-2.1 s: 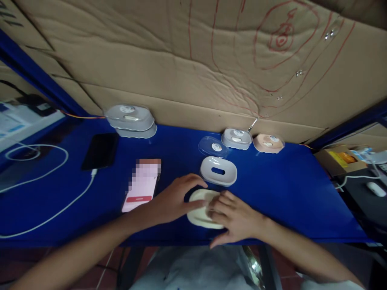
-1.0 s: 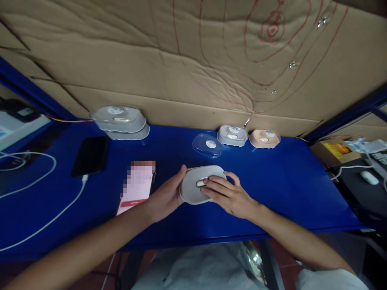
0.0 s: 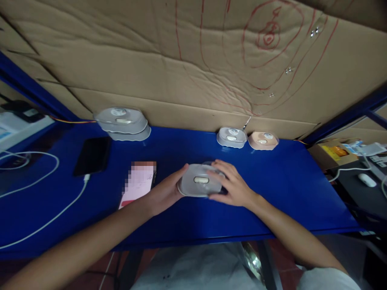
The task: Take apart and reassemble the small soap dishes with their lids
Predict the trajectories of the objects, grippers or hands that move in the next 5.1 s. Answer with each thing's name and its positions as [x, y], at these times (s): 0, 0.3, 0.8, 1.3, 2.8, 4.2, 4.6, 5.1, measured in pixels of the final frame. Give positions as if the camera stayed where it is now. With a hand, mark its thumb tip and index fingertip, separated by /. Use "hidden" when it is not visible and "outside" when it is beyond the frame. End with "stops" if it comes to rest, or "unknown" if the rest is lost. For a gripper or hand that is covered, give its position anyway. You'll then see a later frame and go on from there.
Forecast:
grey slotted soap dish tray: [201, 180] [200, 191] [201, 190] [200, 189] [285, 145] [275, 143] stops
clear soap dish lid with sticker: [212, 165] [202, 194] [205, 189] [203, 188] [285, 142] [275, 139] stops
grey slotted soap dish tray: [232, 139] [232, 139] [232, 139] [232, 139] [232, 139] [209, 181] [216, 163] [218, 157]
left hand: [190, 164]/[202, 170] [195, 170]/[206, 177] [194, 171]/[205, 175] [193, 171]/[205, 175] [197, 178]/[199, 174] [204, 196]/[201, 168] [200, 202]/[204, 173] [198, 198]/[196, 163]
right hand: [212, 194]/[209, 169] [203, 217]/[196, 194] [204, 215]/[199, 190] [203, 213]/[197, 191] [294, 152]/[290, 139] [215, 196]/[208, 181] [219, 176]/[215, 165] [221, 169]/[216, 159]

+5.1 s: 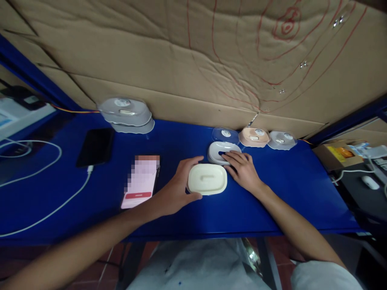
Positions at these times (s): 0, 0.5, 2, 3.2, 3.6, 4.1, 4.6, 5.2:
grey slotted soap dish tray: [281, 142] [281, 142] [281, 142] [281, 142] [281, 142] [281, 142] [240, 135] [239, 137]
clear soap dish lid with sticker: [281, 139] [281, 139] [281, 139] [281, 139] [281, 139] [281, 139] [240, 131] [240, 133]
grey slotted soap dish tray: [223, 153] [210, 163] [203, 177] [246, 183] [303, 162] [293, 144] [268, 141] [268, 141]
cream soap dish base: [207, 180] [200, 174] [204, 176] hidden hidden hidden hidden hidden
clear soap dish lid with sticker: [226, 135] [226, 135] [204, 172] [247, 179] [303, 159] [293, 141] [268, 138] [268, 138]
peach slotted soap dish tray: [254, 138] [254, 138] [254, 138] [254, 138] [254, 138] [254, 138] [254, 138] [212, 160]
clear soap dish lid with sticker: [255, 135] [255, 135] [255, 135] [255, 135] [255, 135] [255, 135] [255, 135] [212, 155]
left hand: [203, 194]/[201, 158] [203, 183]/[196, 155] [190, 160]/[203, 165] [204, 175]/[204, 161] [208, 183]/[209, 173] [208, 185]/[211, 181] [206, 182]/[209, 177] [203, 185]/[202, 158]
right hand: [225, 166]/[221, 155] [217, 180]/[212, 166] [214, 193]/[207, 171] [251, 197]/[252, 174] [305, 169]/[308, 159] [298, 151]/[296, 139] [230, 147]/[235, 127] [220, 171]/[220, 159]

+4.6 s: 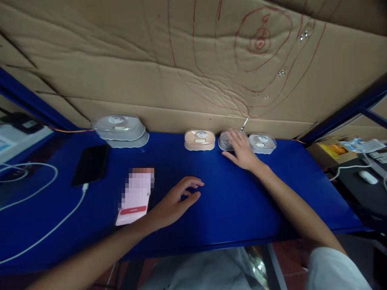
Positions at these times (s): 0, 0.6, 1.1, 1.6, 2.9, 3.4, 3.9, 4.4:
peach slotted soap dish tray: [200, 141] [204, 169] [205, 174] [201, 178] [212, 157] [212, 155] [195, 176] [192, 178]
cream soap dish base: hidden [204, 170] [205, 175] [200, 191] [187, 167] [190, 173] [194, 176] [194, 178]
clear soap dish lid with sticker: [200, 137] [204, 164] [208, 152] [200, 142] [200, 142] [200, 142] [200, 142] [202, 150]
left hand: [200, 192]/[204, 186] [199, 195]/[195, 167] [196, 196]/[201, 184] [198, 195]/[197, 168] [187, 175]/[187, 164] [184, 174]/[187, 161] [185, 169]/[196, 165] [180, 166]/[191, 166]
right hand: [225, 153]/[227, 133] [214, 179]/[214, 166] [219, 163]/[217, 154] [210, 195]/[200, 180] [209, 179]/[207, 157] [216, 174]/[212, 160] [203, 194]/[190, 184] [208, 161]/[205, 146]

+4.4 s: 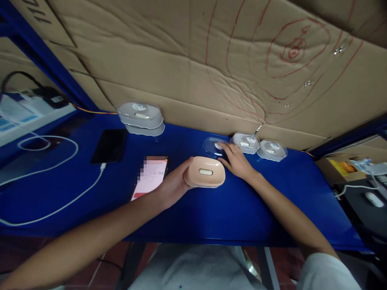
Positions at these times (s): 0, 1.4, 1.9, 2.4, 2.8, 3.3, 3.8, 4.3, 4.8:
grey slotted soap dish tray: [246, 144] [246, 144] [246, 144] [246, 144] [246, 144] [216, 172] [219, 182] [216, 180] [226, 159]
cream soap dish base: hidden hidden hidden hidden hidden hidden [219, 183] [214, 195] [219, 201]
clear soap dish lid with sticker: [246, 141] [246, 141] [246, 141] [246, 141] [246, 141] [217, 168] [223, 155] [221, 140] [221, 140]
grey slotted soap dish tray: [272, 151] [272, 151] [272, 151] [272, 151] [257, 146] [252, 147] stops
clear soap dish lid with sticker: [272, 148] [272, 148] [272, 148] [272, 148] [257, 143] [253, 143] stops
peach slotted soap dish tray: [206, 172] [214, 174] [293, 177] [290, 155] [280, 151] stops
cream soap dish base: [206, 172] [214, 174] hidden hidden hidden hidden hidden hidden hidden
clear soap dish lid with sticker: [216, 147] [216, 171] [294, 174] [291, 152] [281, 148] stops
left hand: [194, 159]/[205, 161] [202, 165]/[210, 165] [206, 172]/[208, 172] [209, 174]/[210, 176] [209, 176]/[210, 175] [209, 192]/[211, 162] [207, 199]/[215, 186] [209, 194]/[211, 166] [207, 213]/[214, 204]
right hand: [219, 159]/[218, 143] [224, 191]/[220, 171] [297, 187]/[299, 175] [295, 161]/[293, 153] [239, 150]/[240, 135] [227, 184]/[219, 175] [233, 168]/[227, 163] [223, 192]/[215, 180] [227, 175]/[220, 165]

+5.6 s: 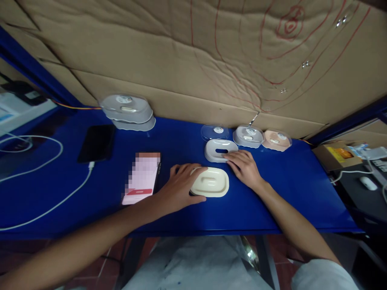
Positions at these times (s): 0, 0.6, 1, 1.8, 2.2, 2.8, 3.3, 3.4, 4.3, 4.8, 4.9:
grey slotted soap dish tray: [221, 151] [201, 167] [200, 165] [198, 166] [198, 167] [282, 166] [290, 146] [283, 144] [262, 139] stops
cream soap dish base: [210, 182] [202, 167] [201, 165] hidden hidden hidden hidden hidden hidden hidden hidden
clear soap dish lid with sticker: [215, 132] [215, 132] [217, 139] [200, 162] [199, 163] [282, 163] [291, 143] [283, 141] [262, 135] stops
grey slotted soap dish tray: [249, 139] [249, 139] [249, 139] [249, 139] [249, 139] [249, 139] [249, 139] [249, 139] [207, 168] [214, 177] [212, 172]
clear soap dish lid with sticker: [249, 135] [249, 135] [249, 135] [249, 135] [249, 135] [249, 135] [249, 135] [249, 135] [207, 164] [218, 149] [220, 147]
left hand: [203, 197]/[207, 170] [198, 167]/[194, 151] [190, 157]/[194, 153] [187, 153]/[197, 153] [188, 154]/[198, 155] [199, 166]/[202, 164] [202, 167]/[204, 169] [202, 167]/[204, 170] [202, 180]/[198, 151] [205, 190]/[205, 161] [206, 185]/[201, 157]
right hand: [228, 164]/[222, 156] [215, 177]/[206, 172] [217, 148]/[215, 136] [216, 174]/[203, 167] [207, 184]/[203, 168] [285, 176]/[286, 164] [295, 152]/[293, 141] [287, 150]/[285, 139] [215, 180]/[212, 165] [225, 165]/[218, 156] [218, 180]/[212, 166]

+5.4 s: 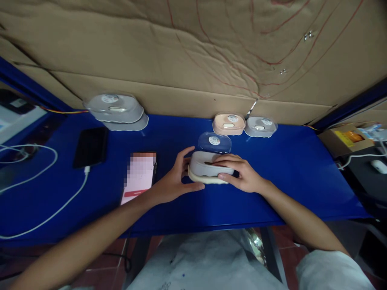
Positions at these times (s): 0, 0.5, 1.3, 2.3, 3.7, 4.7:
grey slotted soap dish tray: [211, 165] [217, 161] [214, 164] [214, 159] [208, 181] [197, 160]
cream soap dish base: [207, 176] [208, 183] [191, 202] [178, 149] [208, 181] [198, 160]
clear soap dish lid with sticker: [214, 143] [214, 143] [214, 143] [214, 143] [214, 143] [222, 150]
left hand: [205, 186]/[196, 148] [197, 197]/[203, 170] [191, 160]/[192, 158] [167, 138]/[182, 136] [198, 185]/[208, 170] [179, 147]/[190, 151]
right hand: [218, 178]/[210, 168] [220, 178]/[214, 165] [204, 223]/[201, 213] [219, 176]/[211, 167] [223, 171]/[216, 154] [235, 160]/[227, 139]

